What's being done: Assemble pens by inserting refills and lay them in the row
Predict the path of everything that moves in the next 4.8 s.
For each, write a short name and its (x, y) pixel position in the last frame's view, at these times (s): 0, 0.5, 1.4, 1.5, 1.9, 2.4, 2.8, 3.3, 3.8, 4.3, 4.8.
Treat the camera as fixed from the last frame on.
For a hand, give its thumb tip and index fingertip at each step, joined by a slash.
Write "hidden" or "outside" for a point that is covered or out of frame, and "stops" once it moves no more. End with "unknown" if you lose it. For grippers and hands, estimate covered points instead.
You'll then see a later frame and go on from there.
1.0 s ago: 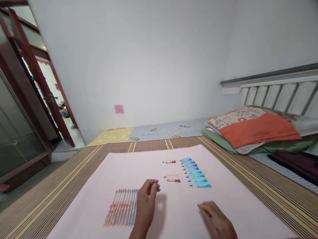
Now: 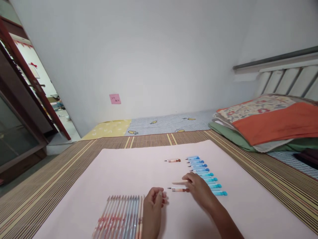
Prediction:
pale pink pen barrel: (180, 183) (157, 187) (161, 189) (161, 189) (159, 188) (159, 191) (160, 190) (161, 191) (160, 191) (155, 191) (154, 191)
white pen refill: (176, 189) (176, 189) (179, 182) (179, 175) (177, 180) (172, 184) (170, 185) (171, 185) (171, 184) (168, 185) (166, 186)
left hand: (163, 189)/(164, 190) (157, 188)/(159, 190) (158, 191)/(158, 191) (158, 191)/(157, 190) (157, 191)/(157, 190) (159, 191)/(159, 192) (161, 192)/(159, 188) (163, 192)/(161, 189) (163, 191)/(161, 191) (158, 188)/(158, 193) (156, 188)/(157, 194)
right hand: (188, 182)/(184, 184) (184, 179)/(179, 179) (189, 187)/(190, 187) (188, 182)/(189, 183) (189, 173)/(188, 176) (183, 176)/(182, 180) (179, 179)/(175, 181) (177, 179)/(174, 183) (176, 177)/(175, 183) (174, 178)/(174, 184) (170, 180)/(171, 187)

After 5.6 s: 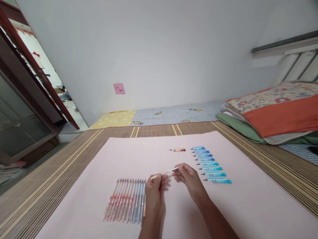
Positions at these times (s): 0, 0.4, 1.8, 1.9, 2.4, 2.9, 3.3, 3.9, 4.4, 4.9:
left hand: (162, 173)/(161, 176) (166, 178)/(165, 179) (160, 178)/(158, 184) (159, 176)/(156, 183) (157, 171)/(155, 176) (159, 175)/(158, 180) (158, 175)/(159, 177) (158, 175)/(161, 175) stops
right hand: (178, 165)/(176, 168) (183, 163)/(183, 168) (182, 164)/(182, 169) stops

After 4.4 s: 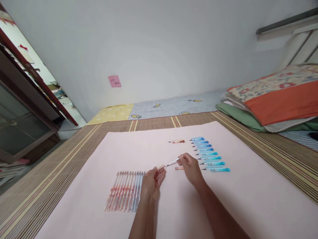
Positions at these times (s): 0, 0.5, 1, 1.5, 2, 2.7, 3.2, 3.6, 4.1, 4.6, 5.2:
pale pink pen barrel: (160, 168) (159, 169) (160, 168) (160, 168) (160, 169) (160, 169) (166, 173) (174, 189) (174, 189) (174, 185) (174, 178)
white pen refill: (174, 163) (174, 163) (174, 162) (175, 162) (174, 162) (173, 163) (178, 156) (178, 158) (178, 153) (186, 148) (190, 166)
left hand: (157, 168)/(160, 167) (157, 168)/(160, 166) (157, 167)/(160, 166) (157, 168)/(160, 167) (157, 168)/(160, 167) (157, 168)/(161, 167) (164, 173)/(165, 174) (163, 171)/(163, 170) (169, 172)/(170, 176) (187, 188)/(189, 192) (173, 173)/(170, 174)
right hand: (179, 155)/(179, 161) (178, 156)/(178, 161) (179, 156)/(179, 161) (180, 155)/(180, 161) (179, 155)/(179, 161) (179, 156)/(179, 160) (185, 152)/(183, 156) (183, 152)/(182, 156) (186, 152)/(184, 156) (196, 147)/(194, 150) (198, 158)/(196, 164)

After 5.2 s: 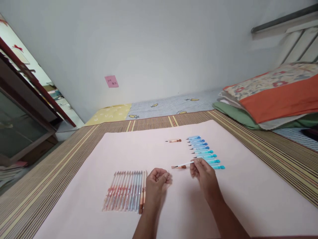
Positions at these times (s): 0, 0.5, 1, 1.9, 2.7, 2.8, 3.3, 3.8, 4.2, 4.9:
pale pink pen barrel: (168, 177) (169, 182) (169, 182) (169, 182) (169, 186) (166, 180) (154, 168) (155, 169) (161, 170) (177, 178)
white pen refill: (185, 164) (181, 167) (180, 167) (173, 171) (178, 160) (178, 160) (172, 164) (173, 167) (171, 171) (181, 174)
left hand: (168, 172)/(166, 173) (170, 173)/(168, 172) (170, 171)/(168, 172) (164, 170)/(161, 170) (162, 189)/(162, 189) (163, 182)/(163, 184) (153, 169)/(154, 166) (155, 169)/(155, 166) (158, 169)/(158, 168) (179, 181)/(176, 180)
right hand: (193, 157)/(191, 162) (190, 160)/(188, 166) (190, 159)/(189, 166) (179, 169)/(180, 173) (183, 165)/(182, 167) (184, 164)/(182, 166) (183, 166)/(181, 169) (183, 167)/(181, 169) (179, 172)/(175, 172) (184, 166)/(180, 172)

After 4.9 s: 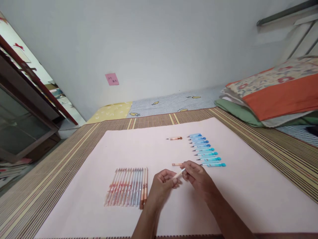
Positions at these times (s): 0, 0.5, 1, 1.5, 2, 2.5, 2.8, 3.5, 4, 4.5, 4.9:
pale pink pen barrel: (177, 175) (183, 189) (178, 185) (164, 178) (162, 175) (170, 176) (174, 178) (175, 186) (174, 185) (177, 180) (176, 180)
left hand: (180, 178)/(177, 178) (185, 185)/(187, 185) (178, 179)/(182, 177) (166, 168)/(168, 174) (164, 165)/(168, 174) (173, 170)/(177, 179) (178, 173)/(180, 182) (177, 176)/(180, 180) (178, 176)/(179, 179) (180, 176)/(174, 176) (181, 176)/(173, 176)
right hand: (185, 164)/(181, 169) (179, 165)/(172, 171) (177, 168)/(171, 173) (183, 161)/(180, 160) (178, 164)/(179, 165) (182, 166)/(182, 166) (183, 166)/(181, 166) (179, 169)/(176, 168) (176, 174)/(175, 176) (176, 166)/(175, 171) (175, 171)/(178, 175)

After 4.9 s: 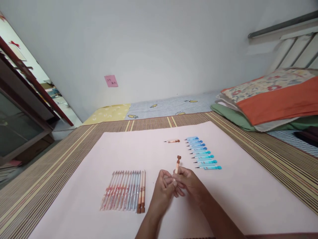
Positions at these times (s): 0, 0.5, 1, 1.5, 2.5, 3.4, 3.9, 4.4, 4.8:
pale pink pen barrel: (175, 183) (175, 182) (175, 189) (173, 188) (174, 189) (171, 187) (161, 180) (155, 175) (152, 178)
peach pen top with brown end: (177, 165) (177, 166) (180, 165) (177, 165) (177, 167) (179, 167) (173, 179) (161, 186) (155, 191)
left hand: (179, 179)/(171, 178) (179, 180)/(170, 165) (176, 179)/(182, 189) (173, 177)/(179, 187) (174, 178)/(180, 187) (173, 177)/(179, 186) (160, 174)/(161, 175) (142, 174)/(144, 176) (143, 177)/(148, 175)
right hand: (173, 174)/(176, 178) (173, 172)/(177, 178) (175, 170)/(181, 178) (183, 161)/(179, 157) (183, 163)/(180, 155) (187, 162)/(183, 157) (177, 177)/(174, 180) (164, 187)/(163, 187) (156, 195)/(153, 185)

